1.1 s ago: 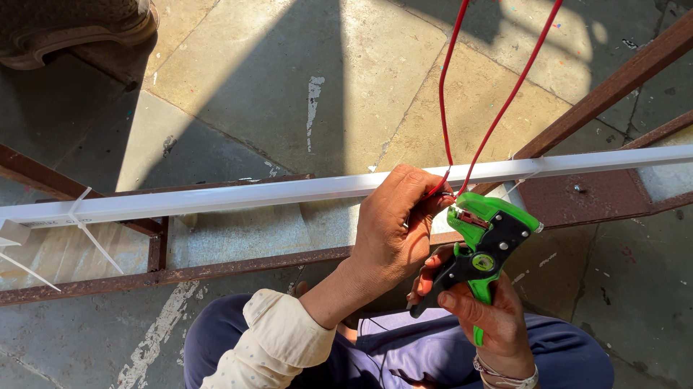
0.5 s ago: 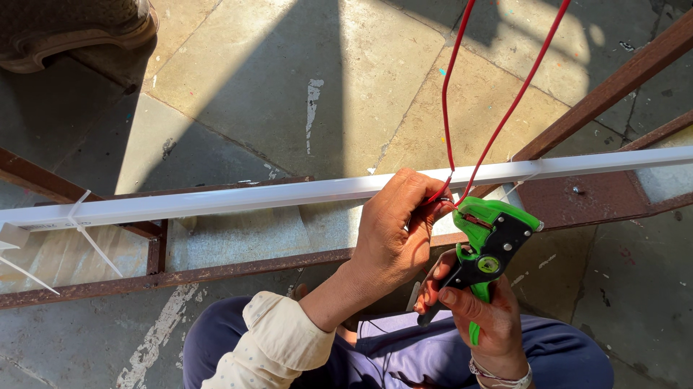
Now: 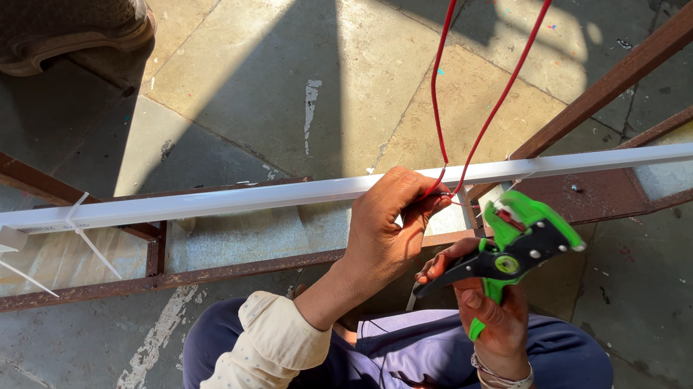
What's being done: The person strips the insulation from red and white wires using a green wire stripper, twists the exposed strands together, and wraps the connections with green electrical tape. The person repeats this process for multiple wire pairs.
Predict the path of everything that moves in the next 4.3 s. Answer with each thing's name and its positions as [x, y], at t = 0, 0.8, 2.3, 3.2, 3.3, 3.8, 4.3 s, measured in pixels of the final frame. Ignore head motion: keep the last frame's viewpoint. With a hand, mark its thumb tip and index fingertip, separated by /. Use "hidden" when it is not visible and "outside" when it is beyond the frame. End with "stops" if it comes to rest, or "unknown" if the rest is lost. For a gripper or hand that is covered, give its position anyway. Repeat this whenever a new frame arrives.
green and black wire stripper: [509, 257] [589, 256] [574, 244] [676, 261] [608, 254] [432, 280] [423, 288]
pair of red wires: [445, 170] [483, 220] [449, 188] [416, 158] [424, 163] [416, 167] [413, 146]
thin white wire: hidden hidden [458, 219] [417, 216] [419, 217] [407, 231] [400, 221]
left hand: [447, 203]/[441, 190] [445, 269]/[456, 246] [441, 224]/[440, 213] [417, 199]/[416, 189] [417, 198]/[414, 187] [411, 190]/[415, 173] [404, 168]/[413, 146]
right hand: [466, 289]/[466, 251] [494, 250]/[517, 238] [491, 250]/[517, 228] [574, 240]/[599, 238] [539, 275]/[543, 256] [444, 306]/[443, 264] [418, 243]/[424, 212]

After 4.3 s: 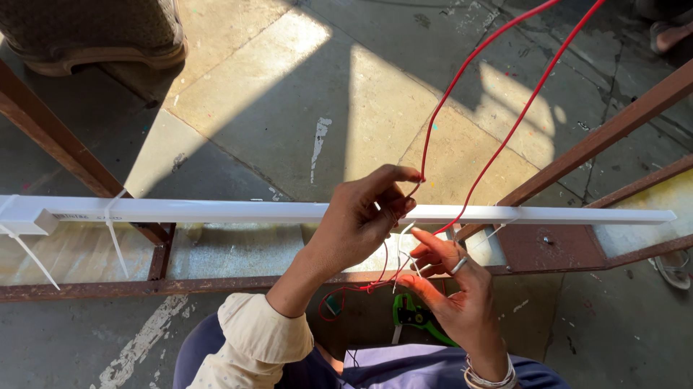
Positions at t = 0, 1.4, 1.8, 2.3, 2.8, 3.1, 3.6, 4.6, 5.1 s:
pair of red wires: [419, 184] [430, 198] [428, 189] [427, 188] [427, 194] stops
thin white wire: [403, 249] [414, 214] [420, 213] [419, 217] [393, 214] [393, 213] [394, 215] hidden hidden
left hand: [409, 202]/[419, 184] [421, 212]/[422, 197] [423, 200]/[426, 189] [426, 199]/[426, 191] [428, 201]/[425, 190] [424, 202]/[421, 193] [426, 204]/[423, 198] [428, 204]/[425, 195] [430, 205]/[428, 193]
right hand: [412, 273]/[421, 244] [461, 201]/[444, 184] [447, 190]/[443, 178] [449, 190]/[440, 180] [457, 200]/[443, 185] [452, 210]/[437, 185] [454, 208]/[438, 185] [459, 204]/[442, 186] [460, 203]/[439, 185]

